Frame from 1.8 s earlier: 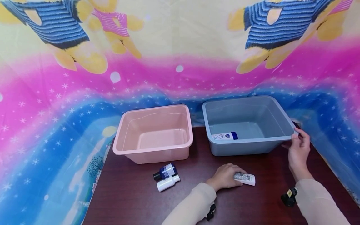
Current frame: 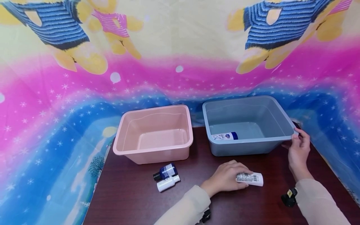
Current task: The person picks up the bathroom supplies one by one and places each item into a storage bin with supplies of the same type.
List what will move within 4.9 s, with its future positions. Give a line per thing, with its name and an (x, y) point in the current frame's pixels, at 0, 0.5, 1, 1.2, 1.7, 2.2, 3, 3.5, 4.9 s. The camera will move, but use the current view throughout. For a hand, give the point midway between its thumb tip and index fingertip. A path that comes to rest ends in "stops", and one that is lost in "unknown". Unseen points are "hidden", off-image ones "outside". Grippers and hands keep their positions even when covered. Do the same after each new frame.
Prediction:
white tube with barcode label: (249, 179) (250, 176) (252, 172) (252, 169) (251, 162) (252, 154) (252, 145) (256, 139) (258, 129)
left hand: (253, 180) (254, 178) (255, 174) (256, 171) (255, 164) (257, 155) (256, 145) (260, 140) (262, 130)

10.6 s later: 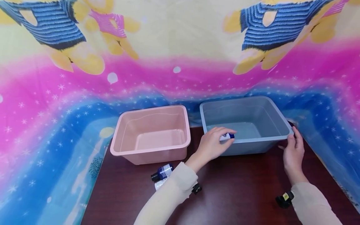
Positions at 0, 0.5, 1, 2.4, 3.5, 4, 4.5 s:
left hand: (238, 137) (229, 145) (222, 153) (198, 157) (180, 163) (174, 165) (167, 168)
right hand: (296, 131) (297, 136) (299, 144) (273, 154) (244, 157) (232, 157) (220, 154)

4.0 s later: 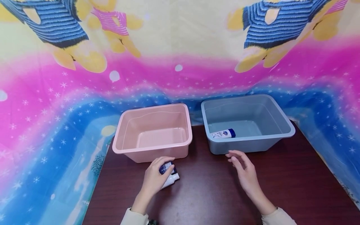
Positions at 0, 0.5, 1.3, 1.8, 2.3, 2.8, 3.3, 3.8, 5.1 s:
left hand: (176, 163) (169, 165) (159, 167) (152, 165) (149, 166) (150, 167) (150, 168) (152, 169) (162, 178)
right hand: (233, 155) (221, 152) (208, 152) (204, 149) (198, 143) (194, 137) (192, 133) stops

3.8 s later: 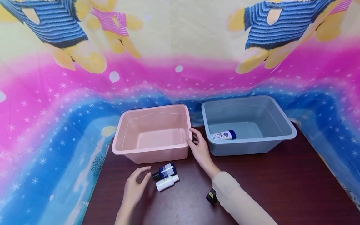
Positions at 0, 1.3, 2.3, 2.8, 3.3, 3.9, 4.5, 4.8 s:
left hand: (152, 170) (162, 179) (168, 182) (172, 183) (174, 187) (173, 188) (172, 185) (172, 182)

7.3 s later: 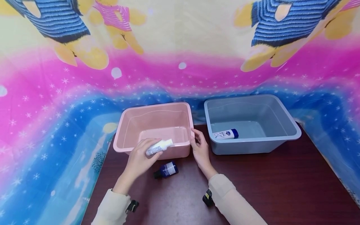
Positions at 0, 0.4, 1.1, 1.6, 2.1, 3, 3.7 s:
small white bottle: (159, 148) (158, 142) (154, 130) (156, 128) (158, 127) stops
left hand: (163, 147) (162, 141) (158, 130) (160, 127) (161, 127) stops

